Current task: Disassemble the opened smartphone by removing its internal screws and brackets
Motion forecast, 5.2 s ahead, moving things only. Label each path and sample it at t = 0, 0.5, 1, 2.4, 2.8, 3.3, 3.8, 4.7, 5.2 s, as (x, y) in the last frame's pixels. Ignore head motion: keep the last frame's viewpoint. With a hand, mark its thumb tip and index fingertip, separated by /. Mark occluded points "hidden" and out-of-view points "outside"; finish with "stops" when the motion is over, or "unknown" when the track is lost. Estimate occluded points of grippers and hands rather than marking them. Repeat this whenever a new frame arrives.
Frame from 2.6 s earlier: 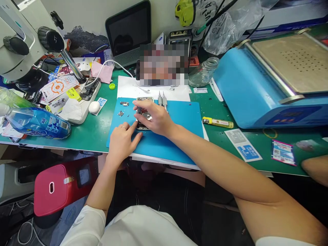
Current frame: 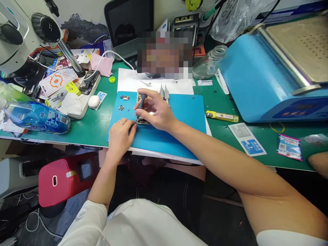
dark-handled precision screwdriver: (142, 102) (147, 98) (146, 98) (177, 93) (179, 99) (175, 102) hidden hidden (162, 95)
left hand: (134, 123)/(134, 126) (135, 125)/(135, 127) (137, 126)/(136, 125) (139, 129)/(140, 127) (142, 131)/(143, 127) (143, 132)/(143, 126) (143, 133)/(146, 126) (143, 132)/(144, 125) (140, 129)/(140, 122)
right hand: (136, 112)/(135, 93) (142, 106)/(141, 87) (143, 106)/(139, 91) (169, 97)/(167, 96) (178, 101)/(170, 104) (174, 103)/(162, 99) (160, 110)/(153, 103) (162, 103)/(157, 103) (181, 88)/(174, 89)

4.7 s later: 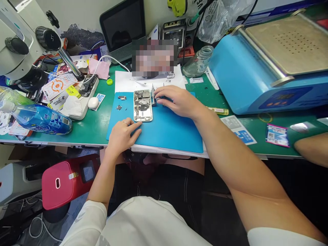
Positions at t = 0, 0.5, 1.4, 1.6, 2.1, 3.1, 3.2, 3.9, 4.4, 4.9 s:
silver-grey precision screwdriver: (158, 98) (163, 93) (158, 86) (144, 93) (138, 101) (138, 101) (138, 101) (136, 103) stops
right hand: (156, 101)/(152, 102) (171, 86)/(166, 87) (155, 94)/(156, 77) (142, 102)/(141, 84) (138, 109)/(135, 97) (138, 109)/(134, 98) (139, 109)/(135, 98) (135, 112)/(133, 99) (139, 111)/(133, 98) (136, 112)/(131, 99)

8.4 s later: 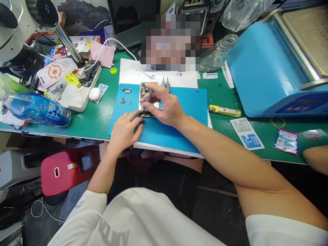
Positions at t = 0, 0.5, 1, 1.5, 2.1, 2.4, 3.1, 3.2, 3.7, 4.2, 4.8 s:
silver-grey precision screwdriver: (148, 96) (147, 98) (147, 98) (147, 99) (147, 99) (145, 99) (146, 97) (146, 98) (178, 75) (177, 90) hidden
right hand: (146, 105)/(143, 87) (144, 106)/(141, 89) (146, 105)/(140, 93) (147, 104)/(140, 92) (147, 104)/(139, 93) (145, 104)/(137, 96) (147, 104)/(138, 91) (146, 105)/(137, 91) (170, 83)/(193, 48) (179, 92)/(171, 96) (168, 103)/(162, 100)

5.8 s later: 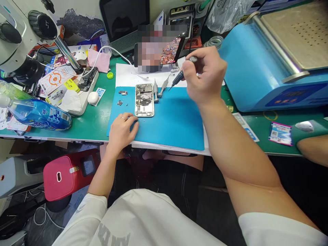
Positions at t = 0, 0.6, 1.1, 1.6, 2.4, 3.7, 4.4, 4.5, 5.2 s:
dark-handled precision screwdriver: (180, 76) (173, 75) (150, 102) (161, 90) (158, 85) (151, 87) stops
left hand: (137, 121)/(138, 121) (137, 122)/(138, 121) (138, 121)/(138, 120) (141, 115)/(140, 111) (145, 104)/(145, 104) (141, 112)/(141, 112) stops
right hand: (183, 61)/(178, 63) (160, 79)/(163, 82) (141, 112)/(144, 114) (148, 98)/(148, 103) (144, 100)/(141, 82) (146, 103)/(152, 77) stops

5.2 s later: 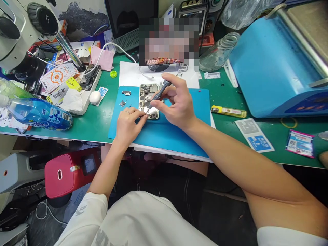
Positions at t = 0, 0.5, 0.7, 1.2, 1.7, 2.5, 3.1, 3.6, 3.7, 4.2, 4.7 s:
dark-handled precision screwdriver: (159, 93) (160, 92) (161, 92) (156, 96) (154, 97) (151, 101) (150, 103) (147, 102) (149, 101) (149, 97) (150, 98)
left hand: (146, 114)/(146, 116) (149, 116)/(146, 114) (147, 116)/(144, 114) (143, 122)/(143, 114) stops
right hand: (150, 107)/(158, 77) (150, 106)/(157, 77) (151, 105)/(158, 76) (151, 104)/(153, 84) (148, 106)/(150, 85) (153, 103)/(147, 89) (149, 106)/(144, 95) stops

